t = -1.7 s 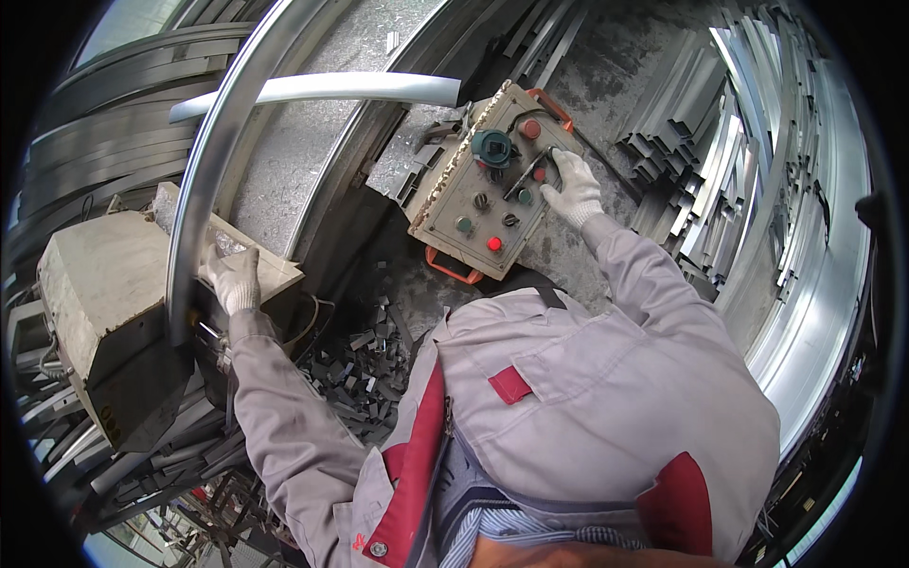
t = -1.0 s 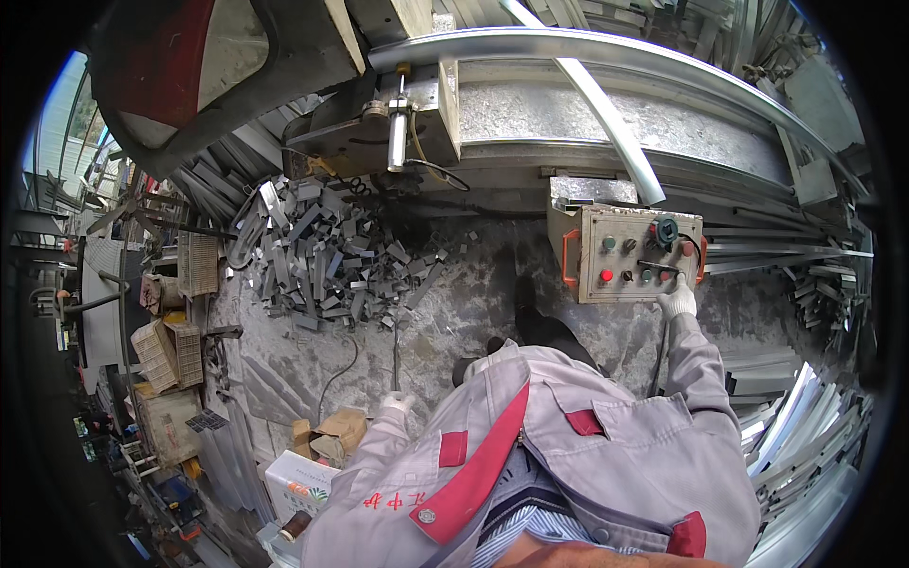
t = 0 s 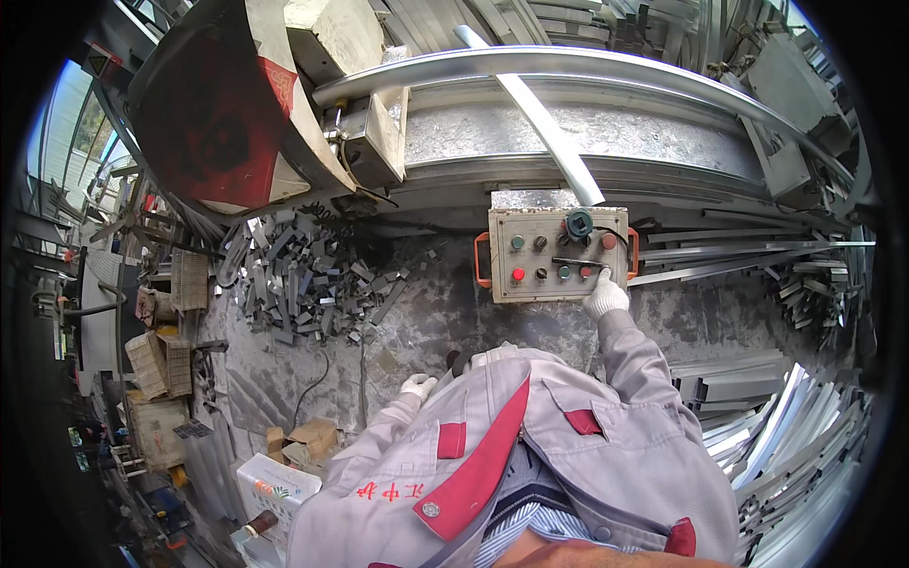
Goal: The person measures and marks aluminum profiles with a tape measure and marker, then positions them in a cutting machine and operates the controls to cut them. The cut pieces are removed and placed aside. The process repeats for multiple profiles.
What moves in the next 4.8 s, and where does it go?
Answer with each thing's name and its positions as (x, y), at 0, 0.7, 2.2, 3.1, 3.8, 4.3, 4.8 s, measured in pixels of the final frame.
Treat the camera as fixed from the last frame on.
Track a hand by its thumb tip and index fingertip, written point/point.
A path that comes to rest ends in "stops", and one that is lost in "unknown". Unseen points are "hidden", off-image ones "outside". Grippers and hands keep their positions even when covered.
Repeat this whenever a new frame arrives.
left hand: (436, 379)/(426, 376) (433, 394)/(424, 386) (425, 391)/(419, 389) (426, 394)/(418, 391) (429, 402)/(421, 396) stops

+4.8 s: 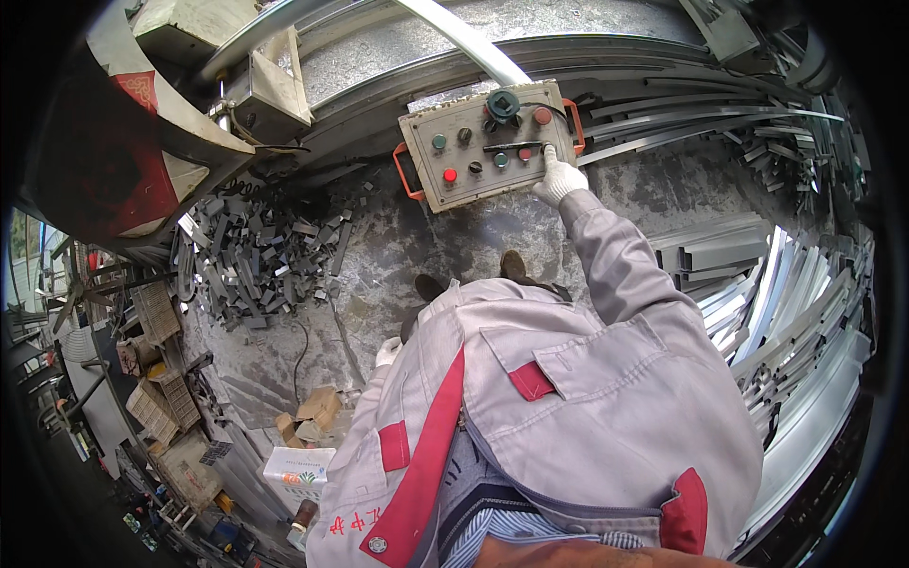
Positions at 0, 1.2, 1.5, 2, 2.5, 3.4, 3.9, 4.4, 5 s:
long silver aluminum profile: (277, 20) (277, 20) (277, 20) (277, 20) (277, 20) (277, 20) (277, 20) (277, 20) outside
black marker pen: (511, 145) (508, 196) (517, 215) (523, 194) (490, 187) (417, 177) (377, 4) (415, 50) (399, 105)
left hand: (407, 339)/(399, 335) (397, 319)/(390, 316) (397, 317)/(391, 314) (400, 330)/(395, 325) (408, 352)/(403, 350) (329, 299)/(327, 298) (222, 195)/(224, 193) (200, 100)/(192, 109) (217, 76)/(216, 84)
right hand: (541, 180)/(551, 148) (502, 209)/(512, 201) (506, 216)/(511, 212) (506, 203)/(509, 201) (479, 159)/(481, 173) (412, 141)/(408, 154) (434, 3)/outside (458, 49)/(423, 49) (459, 157)/(443, 66)

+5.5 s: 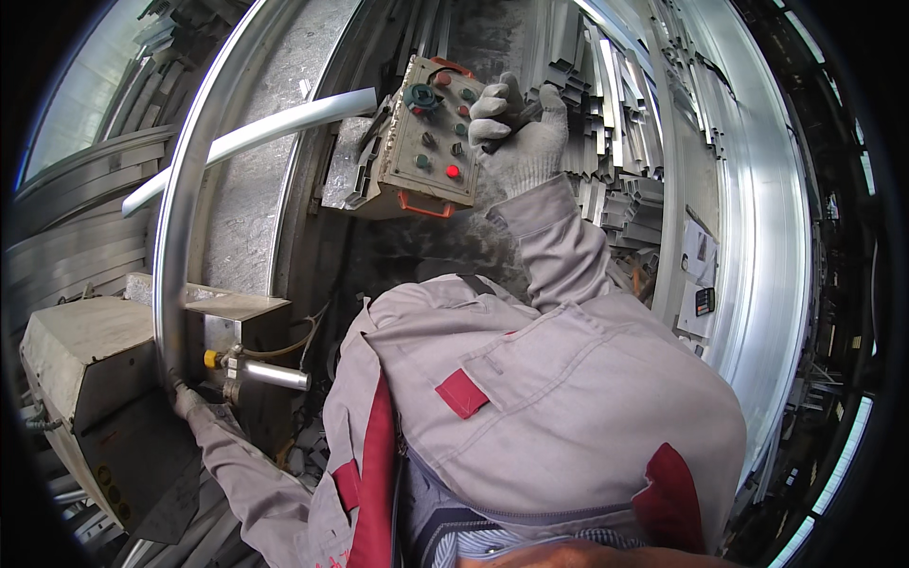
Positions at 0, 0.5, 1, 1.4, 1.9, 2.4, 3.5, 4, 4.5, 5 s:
long silver aluminum profile: (195, 142) (250, 108) (279, 121) (283, 117) (271, 103) stops
teal tape measure with red button: (422, 99) (422, 99) (422, 99) (420, 102) (372, 116) (345, 304) (454, 330) (448, 195) (451, 183) (435, 221)
black marker pen: (514, 125) (449, 148) (474, 88) (436, 93) (384, 105) (343, 245) (468, 279) (453, 158) (435, 137) (439, 46)
left hand: (170, 369)/(174, 373) (208, 430)/(215, 415) (241, 418)/(257, 409) (247, 437)/(262, 432) (298, 314)/(263, 313) (364, 296)/(322, 299) (389, 448)/(383, 327) (462, 222)/(404, 182) (478, 172)/(430, 164) (443, 214)/(428, 211)
right hand: (547, 85)/(515, 83) (449, 114)/(440, 120) (447, 89)/(447, 91) (418, 118)/(433, 90) (373, 143)/(364, 122) (356, 290)/(343, 287) (484, 344)/(414, 310) (476, 223)/(420, 189) (453, 166)/(450, 167) outside

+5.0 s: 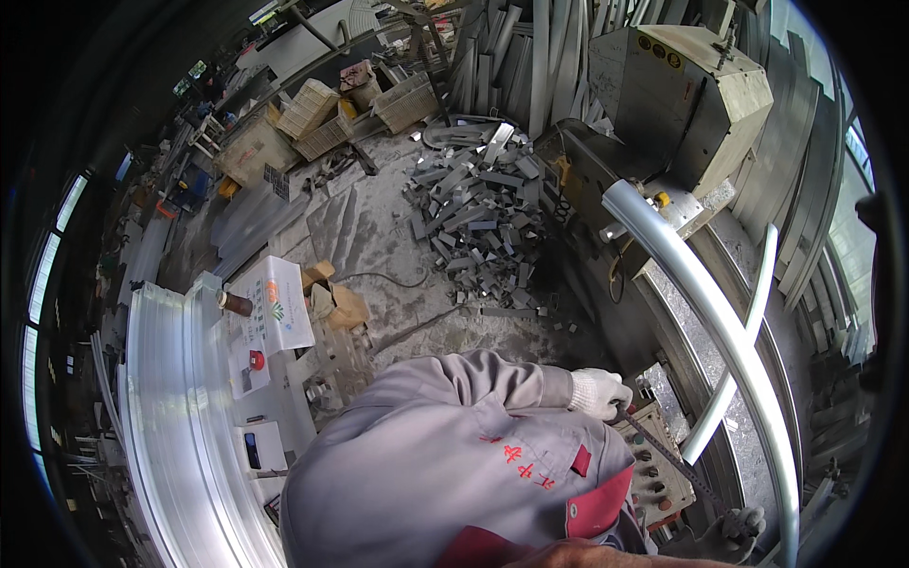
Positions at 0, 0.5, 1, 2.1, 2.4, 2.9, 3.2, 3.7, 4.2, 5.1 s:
teal tape measure with red button: (619, 403) (569, 353) (561, 349) (593, 372) (560, 331) (617, 391) (620, 398) (622, 362) (683, 393) (697, 374)
black marker pen: (712, 493) (770, 534) outside (632, 395) outside (661, 437) (710, 490) (765, 556) (771, 552) (775, 539)
left hand: (611, 416)/(618, 410) (594, 351)/(591, 355) (585, 350)/(576, 353) (595, 369)/(599, 373) (548, 325)/(544, 328) (636, 407)/(625, 409) (624, 403)/(613, 401) (573, 318)/(576, 318) (678, 385)/(669, 385) (693, 369)/(684, 366)
right hand: (747, 537)/(751, 522) outside/(790, 523) unknown

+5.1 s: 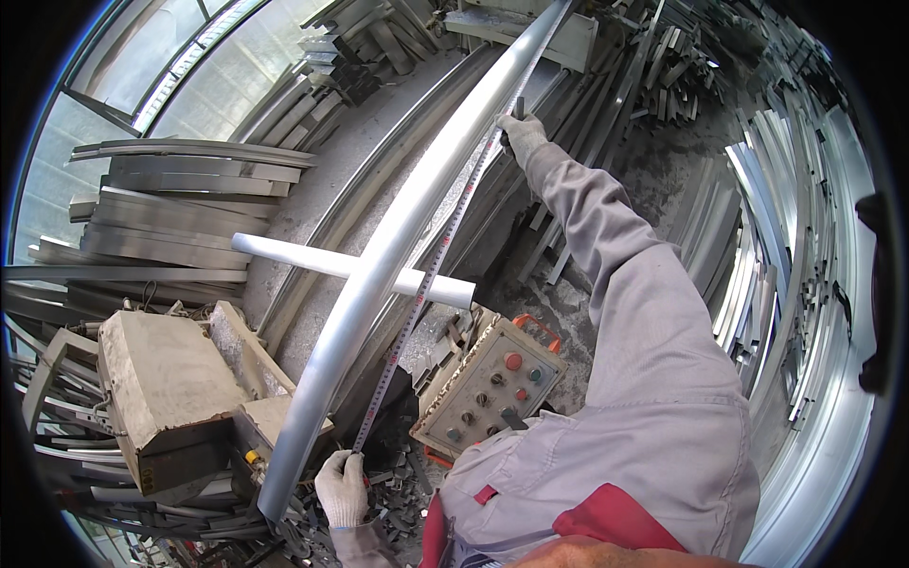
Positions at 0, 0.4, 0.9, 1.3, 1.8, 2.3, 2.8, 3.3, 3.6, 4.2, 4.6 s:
teal tape measure with red button: (355, 471) (298, 481) (292, 496) (265, 532) (263, 521) (262, 523) (261, 522) (294, 564) (307, 556) (320, 539) (327, 514)
black marker pen: (518, 111) (538, 164) (587, 299) (543, 350) (481, 412) (465, 410) (443, 411) (389, 394) (458, 310) (360, 468) (341, 495)
left hand: (356, 457)/(359, 461) (297, 468)/(297, 466) (296, 483)/(300, 480) (270, 519)/(272, 515) (267, 506)/(269, 502) (269, 509)/(268, 507) (269, 509)/(266, 507) (307, 547)/(312, 546) (329, 539)/(336, 534) (324, 517)/(336, 512) (316, 494)/(328, 474)
right hand: (495, 116)/(504, 120) (516, 173)/(519, 167) (577, 281)/(577, 271) (524, 403)/(525, 391) (466, 423)/(469, 405) (450, 422)/(454, 403) (432, 425)/(432, 407) (372, 386)/(371, 362) (434, 306)/(440, 291) (350, 484)/(349, 470) (341, 521)/(340, 490)

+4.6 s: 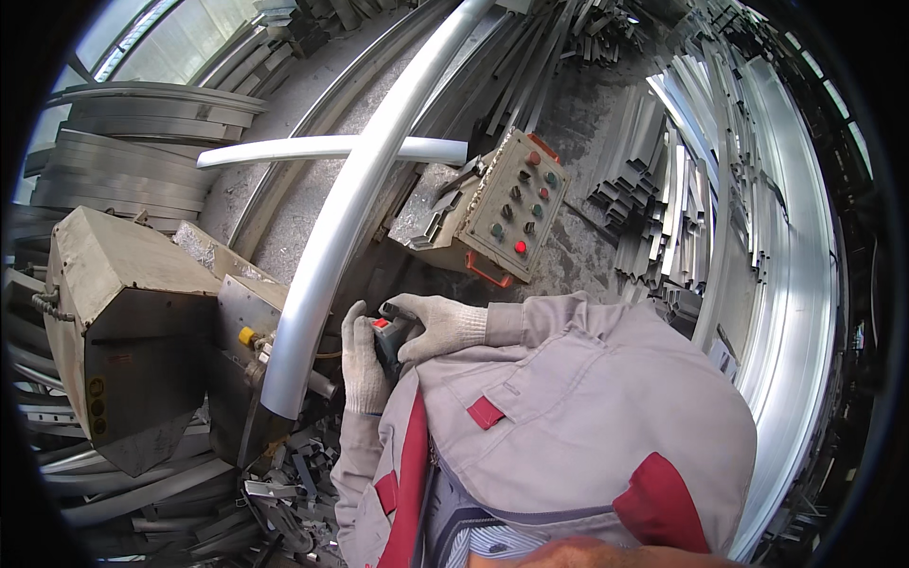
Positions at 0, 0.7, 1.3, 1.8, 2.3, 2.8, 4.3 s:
teal tape measure with red button: (386, 335) (512, 160) stops
black marker pen: (396, 311) (515, 144) (448, 172) (373, 295) (349, 407) (313, 427) (297, 372)
left hand: (360, 321)/(366, 305) (373, 328)/(376, 318) (399, 305)/(380, 292) (381, 323)/(376, 331) (335, 440)/(371, 463) (303, 452)/(341, 464) (310, 468)/(333, 472)
right hand: (402, 350)/(389, 313) (513, 168)/(508, 143) (433, 164)/(410, 168) (359, 305)/(362, 308) (342, 435)/(348, 428) (303, 444)/(315, 441) (292, 383)/(289, 372)

